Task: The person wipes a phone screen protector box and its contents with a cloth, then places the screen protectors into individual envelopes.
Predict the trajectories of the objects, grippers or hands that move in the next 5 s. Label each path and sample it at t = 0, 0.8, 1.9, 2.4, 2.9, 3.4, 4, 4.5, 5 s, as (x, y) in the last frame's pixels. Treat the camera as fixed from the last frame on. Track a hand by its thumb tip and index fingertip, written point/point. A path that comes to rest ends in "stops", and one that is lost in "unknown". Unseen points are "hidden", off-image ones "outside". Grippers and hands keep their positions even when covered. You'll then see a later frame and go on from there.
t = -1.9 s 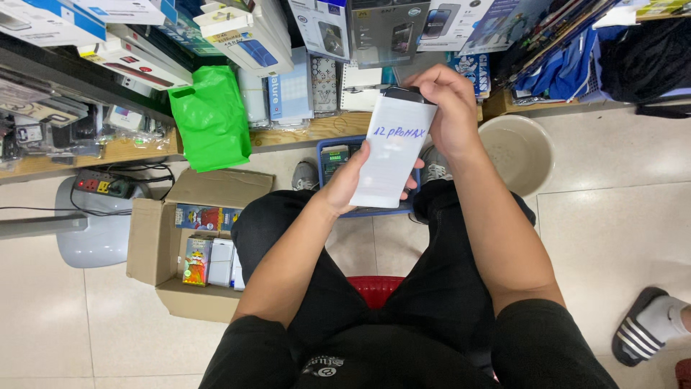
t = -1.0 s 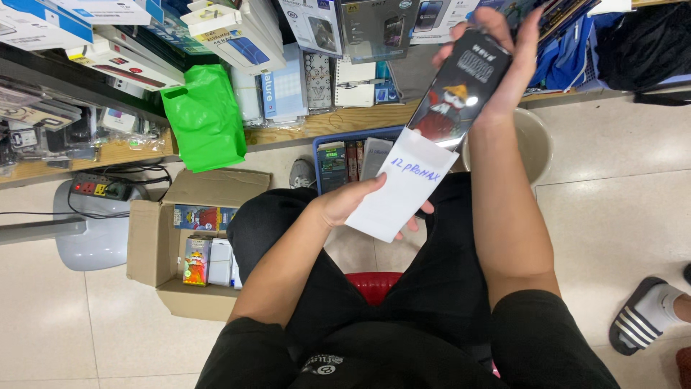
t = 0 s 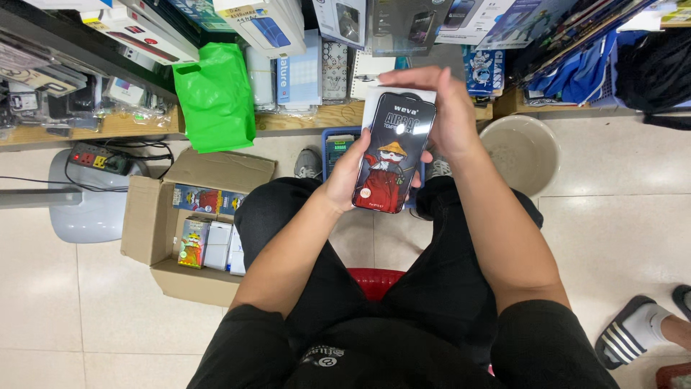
white envelope marked 12 PROMAX: (373, 119) (346, 100) (295, 80) (328, 92) (284, 84) (262, 74) (328, 94) (324, 94) (352, 107)
black Weva screen protector: (393, 152) (374, 130) (336, 110) (359, 120) (327, 107) (308, 102) (362, 126) (362, 123) (381, 138)
left hand: (368, 129)/(420, 139) (340, 115)/(395, 122) (298, 97)/(357, 92) (331, 107)/(375, 100) (290, 93)/(346, 89) (269, 90)/(330, 77) (328, 111)/(374, 107) (324, 107)/(374, 96) (349, 122)/(387, 111)
right hand: (446, 68)/(393, 81) (402, 132)/(396, 72) (362, 179)/(353, 121) (359, 171)/(350, 108) (328, 215)/(309, 168) (359, 188)/(344, 133) (371, 166)/(355, 109) (354, 189)/(331, 136) (381, 148)/(377, 82)

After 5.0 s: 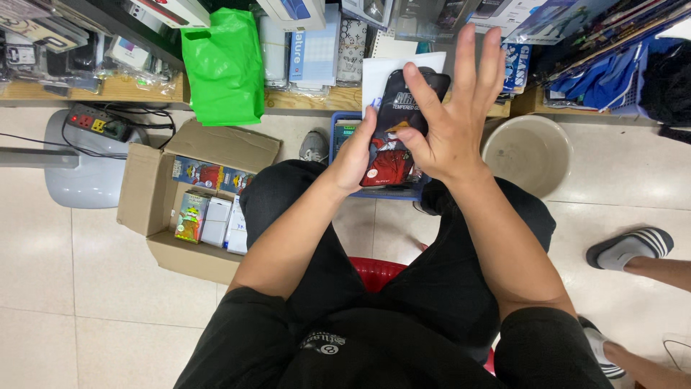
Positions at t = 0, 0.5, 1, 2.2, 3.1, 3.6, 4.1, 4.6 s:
white envelope marked 12 PROMAX: (374, 92) (347, 76) (359, 93) (299, 49) (384, 91) (352, 75) (395, 87) (370, 85)
black Weva screen protector: (401, 128) (385, 117) (389, 119) (347, 89) (400, 127) (389, 117) (403, 92) (464, 100)
left hand: (370, 108)/(409, 99) (348, 95)/(410, 101) (365, 101)/(401, 95) (307, 74)/(374, 67) (382, 107)/(418, 112) (356, 97)/(406, 94) (403, 117)/(398, 79) (361, 92)/(374, 76)
right hand: (404, 138)/(407, 67) (421, 125)/(434, 49) (377, 162)/(369, 95) (366, 182)/(349, 128) (391, 155)/(394, 82) (420, 121)/(426, 50) (408, 104)/(432, 46) (520, 61)/(473, 23)

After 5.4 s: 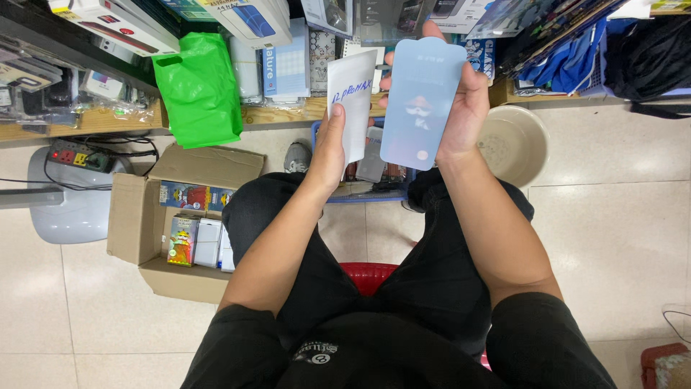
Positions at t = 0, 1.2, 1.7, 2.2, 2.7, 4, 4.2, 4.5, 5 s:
white envelope marked 12 PROMAX: (353, 106) (357, 106) (357, 107) (359, 108) (361, 107) (361, 109) (360, 110) (362, 112) (371, 105)
black Weva screen protector: (422, 104) (423, 106) (426, 104) (427, 104) (423, 106) (422, 109) (423, 108) (422, 107) (472, 78)
left hand: (336, 107)/(353, 94) (339, 109)/(358, 93) (339, 109)/(359, 96) (339, 109)/(359, 96) (340, 109)/(362, 97) (339, 111)/(364, 99) (339, 110)/(367, 96) (341, 109)/(357, 95) (359, 114)/(359, 106)
right hand: (465, 66)/(426, 26) (468, 67)/(425, 28) (471, 62)/(430, 26) (474, 61)/(432, 24) (468, 64)/(426, 28) (468, 67)/(424, 31) (465, 64)/(424, 32) (463, 61)/(423, 30) (537, 30)/(497, 19)

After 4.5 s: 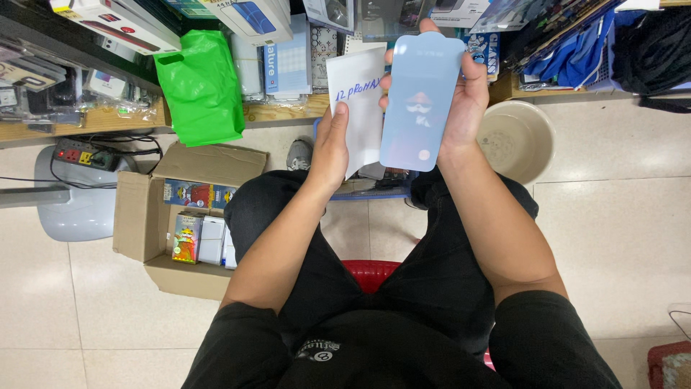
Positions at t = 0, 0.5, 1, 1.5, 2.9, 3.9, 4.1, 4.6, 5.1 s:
white envelope marked 12 PROMAX: (358, 108) (369, 100) (378, 111) (384, 116) (346, 103) (328, 155) stops
black Weva screen protector: (422, 103) (473, 73) (473, 57) (455, 58) hidden hidden hidden hidden hidden
white envelope marked 12 PROMAX: (371, 170) (371, 170) (371, 170) (371, 170) (371, 170) (371, 145) (375, 147) (336, 101) (296, 99)
left hand: (340, 106)/(357, 91) (359, 110)/(359, 102) (368, 120)/(369, 111) (383, 127)/(383, 119) (308, 74)/(287, 60) (289, 86)/(287, 72) (291, 89)/(293, 76) (289, 81)/(273, 64) (322, 84)/(327, 77)
right hand: (464, 55)/(423, 23) (540, 22)/(499, 11) (552, 26)/(539, 5) (475, 44)/(507, 16) (368, 104)/(365, 108) (361, 158)/(390, 151) (373, 159)/(395, 155) (357, 106)/(357, 112) (348, 135)/(347, 140)

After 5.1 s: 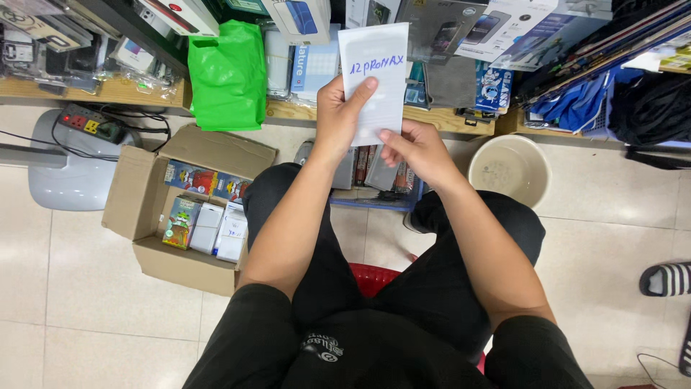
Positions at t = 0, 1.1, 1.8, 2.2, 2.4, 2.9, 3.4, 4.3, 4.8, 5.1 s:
white envelope marked 12 PROMAX: (374, 84) (382, 95) (433, 172) (438, 184) (420, 180) (401, 205) (390, 118) (378, 110) (339, 112) (337, 117)
black Weva screen protector: hidden (384, 26) (474, 106) (530, 93) (478, 114) (420, 145) (410, 133) (401, 126) (361, 93) (355, 86)
left hand: (373, 82)/(375, 78) (354, 78)/(408, 93) (410, 139)/(462, 170) (428, 160)/(466, 184) (410, 136)/(459, 169) (391, 122)/(445, 137) (386, 117)/(437, 124) (376, 112)/(413, 117) (332, 78)/(384, 82) (322, 70)/(380, 68)
right hand: (382, 135)/(379, 141) (399, 140)/(394, 137) (526, 103)/(481, 60) (615, 60)/(585, 36) (552, 68)/(514, 40) (467, 97)/(433, 78) (468, 87)/(455, 77) (429, 139)/(441, 76) (373, 178)/(367, 126) (361, 193)/(351, 151)

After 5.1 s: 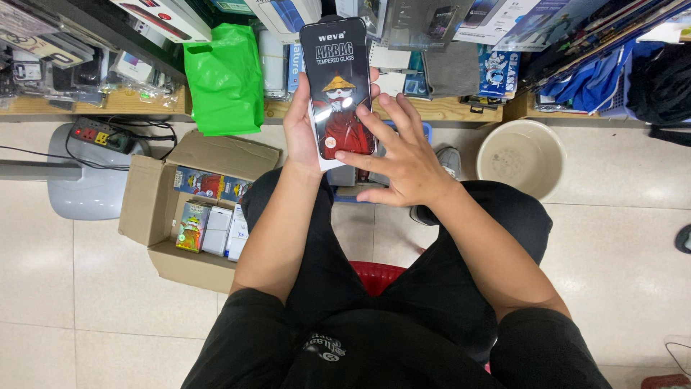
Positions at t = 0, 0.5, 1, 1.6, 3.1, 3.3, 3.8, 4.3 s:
white envelope marked 12 PROMAX: (317, 124) (357, 110) (365, 109) (337, 156) (347, 103) (345, 100) (370, 106) (358, 103)
black Weva screen protector: (339, 89) (387, 121) (390, 125) (359, 101) (381, 115) (380, 115) (395, 125) (389, 124)
left hand: (302, 75)/(363, 67) (359, 105)/(400, 101) (367, 113)/(405, 113) (329, 82)/(372, 78) (350, 107)/(391, 100) (350, 104)/(391, 99) (367, 114)/(396, 97) (359, 115)/(396, 104)
right hand: (353, 198)/(338, 155) (403, 150)/(390, 91) (413, 133)/(420, 67) (346, 191)/(328, 143) (404, 144)/(398, 81) (400, 145)/(410, 80) (383, 150)/(375, 83) (407, 131)/(412, 62)

